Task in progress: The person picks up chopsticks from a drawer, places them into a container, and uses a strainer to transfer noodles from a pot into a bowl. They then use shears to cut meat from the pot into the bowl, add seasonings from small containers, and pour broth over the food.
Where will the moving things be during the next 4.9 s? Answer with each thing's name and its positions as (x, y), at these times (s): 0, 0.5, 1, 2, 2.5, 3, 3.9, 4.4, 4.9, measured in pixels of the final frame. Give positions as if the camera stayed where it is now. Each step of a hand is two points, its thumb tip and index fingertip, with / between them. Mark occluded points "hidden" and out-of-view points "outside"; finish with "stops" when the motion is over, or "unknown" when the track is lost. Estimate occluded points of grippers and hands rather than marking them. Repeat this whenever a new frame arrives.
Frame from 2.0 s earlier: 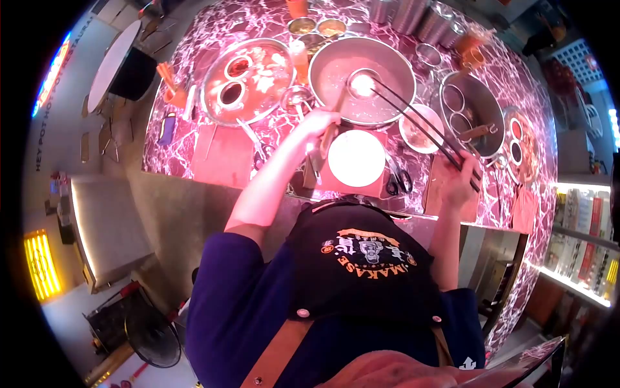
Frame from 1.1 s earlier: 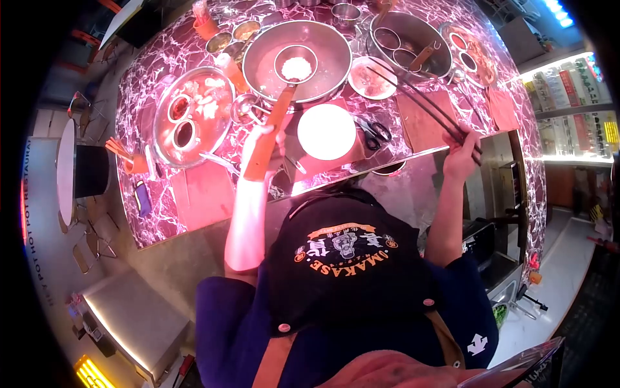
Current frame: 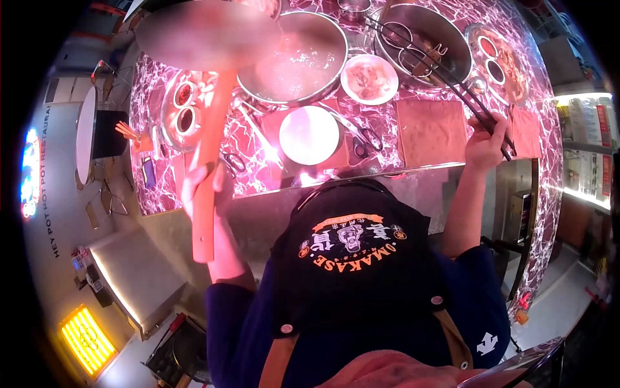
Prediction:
mesh strainer with wooden handle: (227, 82) (252, 107) (216, 119) (227, 136) (208, 125) (265, 148) (275, 169) (360, 376) (346, 375)
pair of long black chopsticks: (448, 83) (405, 97) (369, 155) (342, 171) (353, 173) (347, 186) (334, 280) outside hidden
clump of noodles: (258, 65) (257, 68) (225, 70) (236, 85) (216, 52) hidden hidden hidden hidden
left hand: (201, 164)/(216, 141) (248, 143)/(260, 129) (210, 160)/(226, 140) (220, 181)/(232, 170) (205, 185)/(219, 164) (249, 213)/(248, 189) (259, 230)/(264, 208) (331, 364)/(345, 362) (310, 337)/(315, 333)
right hand: (502, 122)/(491, 116) (456, 142)/(460, 138) (422, 207)/(416, 198) (395, 210)/(387, 201) (404, 216)/(395, 206) (396, 221)/(388, 213) (349, 306)/(354, 296) (329, 387)/outside (333, 372)/(338, 369)

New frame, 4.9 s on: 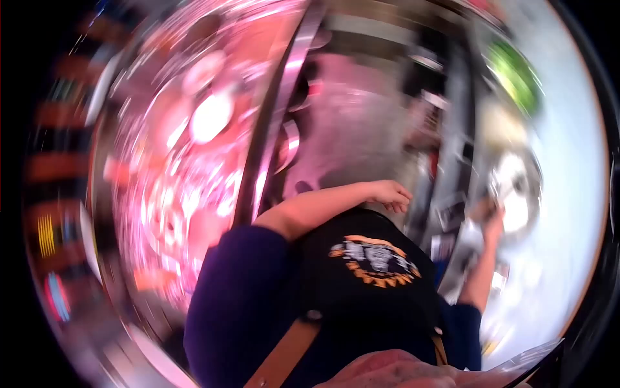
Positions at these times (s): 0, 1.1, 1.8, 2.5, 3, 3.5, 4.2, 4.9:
white bowl: (211, 117) (187, 188) (195, 231) stops
clump of noodles: hidden (185, 190) (198, 231) stops
black-handled kitchen shears: hidden hidden (169, 232) (155, 208) (127, 237) (128, 240) (129, 240) (122, 249)
thin metal skewer: (195, 253) (195, 253) (184, 258) (165, 246) (155, 238) (155, 244) (154, 236) (148, 247)
left hand: (406, 201)/(410, 198) (164, 354)/(167, 352) (188, 263)/(189, 260) (159, 237)/(161, 236) (156, 240)/(157, 237) (158, 247)/(161, 246) (156, 241)/(157, 239) (152, 252)/(152, 248)
right hand: (494, 210)/(494, 205) (197, 178)/(197, 179) (206, 208)/(196, 201) (188, 182)/(181, 182) (142, 212)/(136, 206) (143, 216)/(136, 213) (143, 215)/(138, 211) (141, 218)/(132, 214)

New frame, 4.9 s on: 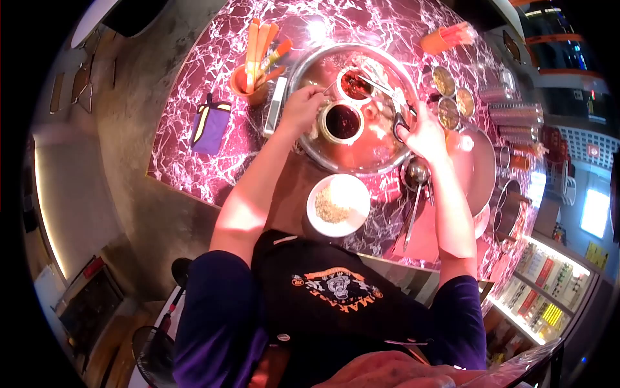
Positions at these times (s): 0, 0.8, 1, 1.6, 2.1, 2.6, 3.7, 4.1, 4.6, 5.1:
black-handled kitchen shears: (394, 102) (370, 250) (354, 242) (413, 184) (404, 125) (408, 134) (414, 139) (422, 140) (421, 138) (427, 180)
thin metal skewer: (334, 84) (305, 223) (300, 214) (366, 123) (374, 108) (375, 112) (388, 111) (391, 109) (396, 110) (388, 138)
left hand: (323, 95)/(329, 93) (291, 227)/(295, 223) (284, 218)/(289, 214) (349, 122)/(347, 123) (357, 115)/(355, 116) (365, 115)/(364, 116) (378, 117)/(373, 116) (382, 112)/(384, 117) (386, 116)/(386, 118) (370, 143)/(370, 142)
right hand: (402, 128)/(414, 104) (380, 275)/(387, 254) (368, 264)/(371, 245) (416, 213)/(427, 196) (408, 148)/(420, 136) (413, 156)/(420, 143) (414, 161)/(426, 149) (418, 160)/(433, 151) (419, 158)/(430, 147) (422, 211)/(441, 193)

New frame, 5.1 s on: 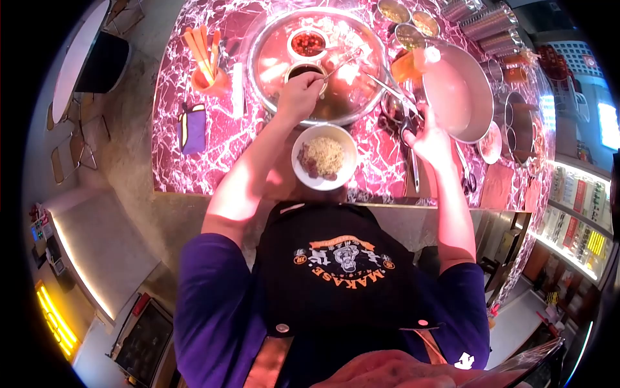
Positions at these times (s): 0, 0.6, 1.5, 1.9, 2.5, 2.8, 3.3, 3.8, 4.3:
black-handled kitchen shears: (400, 100) (369, 194) (358, 189) (378, 186) (373, 176) (389, 104) (373, 46) (368, 42) (363, 40)
thin metal skewer: (335, 70) (298, 186) (303, 183) (300, 180) (296, 176) (276, 125) (329, 21) (323, 28) (318, 24)
left hand: (321, 82)/(324, 82) (290, 195)/(292, 189) (289, 196)/(292, 192) (289, 192)/(293, 189) (280, 186)/(281, 185) (267, 130)/(269, 130) (320, 30)/(317, 31) (316, 32)/(317, 35) (310, 28)/(312, 30)
right hand: (407, 133)/(422, 109) (383, 218)/(384, 198) (370, 215)/(376, 189) (392, 210)/(392, 189) (390, 201)/(392, 179) (400, 137)/(405, 118) (379, 65)/(387, 54) (374, 61)/(385, 48) (370, 57)/(377, 44)

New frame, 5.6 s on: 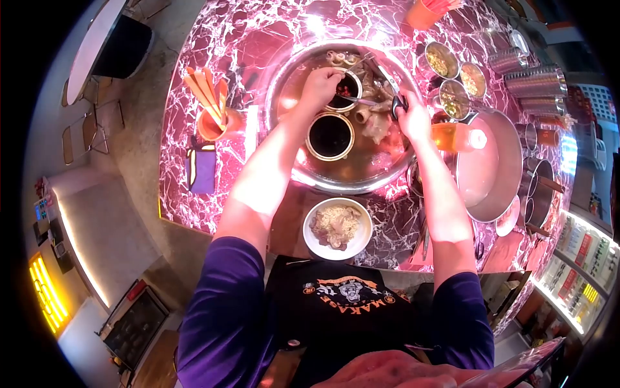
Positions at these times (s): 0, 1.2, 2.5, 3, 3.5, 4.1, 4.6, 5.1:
black-handled kitchen shears: (393, 89) (415, 163) (367, 276) (390, 223) (381, 187) (394, 198) (369, 190) (350, 176)
thin metal skewer: (350, 69) (343, 122) (306, 268) (288, 211) (317, 182) (328, 184) (321, 197) (262, 182)
left hand: (341, 75)/(342, 76) (325, 138)/(334, 140) (288, 277)/(292, 276) (267, 220)/(270, 214) (297, 184)/(301, 180) (312, 190)/(314, 185) (305, 201)/(308, 199) (248, 195)/(252, 188)
right hand: (399, 110)/(404, 93) (414, 196)/(431, 176) (380, 295)/(380, 276) (412, 251)/(410, 228) (402, 203)/(394, 183) (417, 221)/(412, 198) (389, 207)/(385, 187) (364, 190)/(356, 171)

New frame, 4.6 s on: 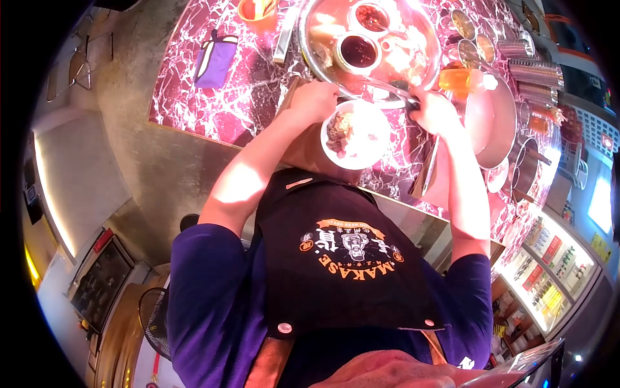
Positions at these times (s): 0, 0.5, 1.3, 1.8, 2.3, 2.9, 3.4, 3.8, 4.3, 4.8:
black-handled kitchen shears: (399, 94) (374, 88) (369, 86) (374, 93) (363, 83) (376, 93) (348, 48) (336, 47) (378, 85) (379, 91)
thin metal skewer: (349, 95) (296, 65) (302, 67) (300, 68) (288, 63) (306, 79) (307, 61) (286, 101) (295, 90) (306, 89)
left hand: (333, 95)/(333, 97) (278, 74)/(280, 73) (284, 73)/(289, 72) (285, 74)/(287, 74) (273, 75)/(275, 75) (288, 84)/(289, 85) (285, 72)/(286, 73) (275, 115)/(277, 114) (282, 101)/(285, 102) (292, 101)/(294, 101)
right hand: (417, 112)/(414, 95) (386, 103)/(380, 85) (388, 107)/(384, 87) (392, 110)/(389, 91) (380, 100)/(372, 83) (395, 111)/(387, 92) (377, 63)/(370, 44) (353, 56)/(351, 44) (399, 104)/(388, 81) (402, 115)/(392, 92)

